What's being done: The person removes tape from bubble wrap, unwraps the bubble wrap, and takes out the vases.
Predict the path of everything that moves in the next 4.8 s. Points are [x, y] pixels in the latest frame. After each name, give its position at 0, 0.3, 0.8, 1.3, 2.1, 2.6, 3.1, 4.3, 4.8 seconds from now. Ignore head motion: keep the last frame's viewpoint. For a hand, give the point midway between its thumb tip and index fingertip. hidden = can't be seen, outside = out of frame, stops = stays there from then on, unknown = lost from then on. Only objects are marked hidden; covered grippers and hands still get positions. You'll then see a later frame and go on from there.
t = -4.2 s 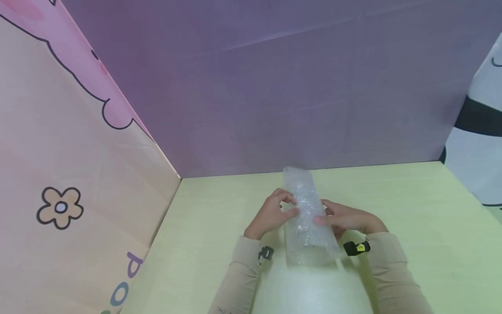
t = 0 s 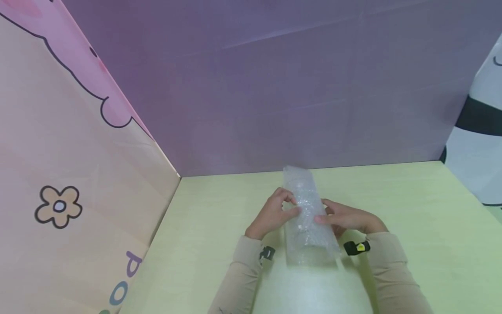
clear bubble wrap sheet: [307, 215] [307, 215] [307, 215] [308, 215] [308, 215] [310, 215] [316, 215] [319, 217] [320, 218]
left hand: [299, 208] [299, 207] [300, 206] [301, 202] [305, 202] stops
right hand: [316, 209] [316, 209] [316, 209] [316, 209] [317, 209] [324, 202] [338, 194] [347, 199] [350, 198]

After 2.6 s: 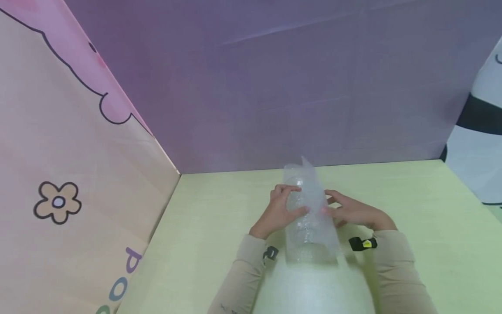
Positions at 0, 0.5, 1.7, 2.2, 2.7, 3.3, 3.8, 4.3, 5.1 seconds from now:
clear bubble wrap sheet: [309, 213] [315, 213] [318, 215] [320, 216] [323, 216] stops
left hand: [306, 199] [307, 199] [306, 200] [306, 200] [306, 200] [306, 200] [305, 200] [305, 199] [316, 209]
right hand: [323, 200] [338, 192] [347, 197] [350, 197] [355, 195] [368, 184] [336, 194] [332, 208] [332, 212]

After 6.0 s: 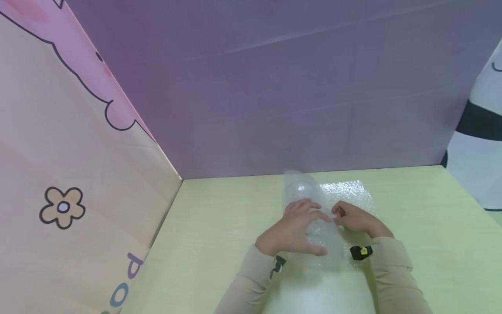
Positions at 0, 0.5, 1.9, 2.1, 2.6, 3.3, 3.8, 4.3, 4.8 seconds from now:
left hand: [329, 236] [326, 231] [316, 219] [315, 217] [313, 213] [309, 205] [305, 200] [300, 197] [294, 192]

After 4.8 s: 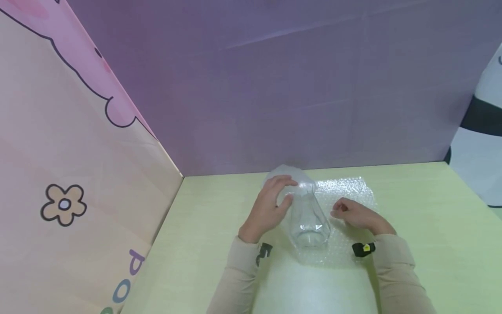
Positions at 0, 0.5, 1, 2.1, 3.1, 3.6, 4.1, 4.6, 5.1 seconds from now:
clear bubble wrap sheet: [318, 216] [317, 216] [315, 217] [313, 218] [311, 219] [309, 219] stops
left hand: [295, 190] [289, 185] [283, 182] [277, 191] [272, 197] [271, 202] [270, 206] [265, 207] [261, 207]

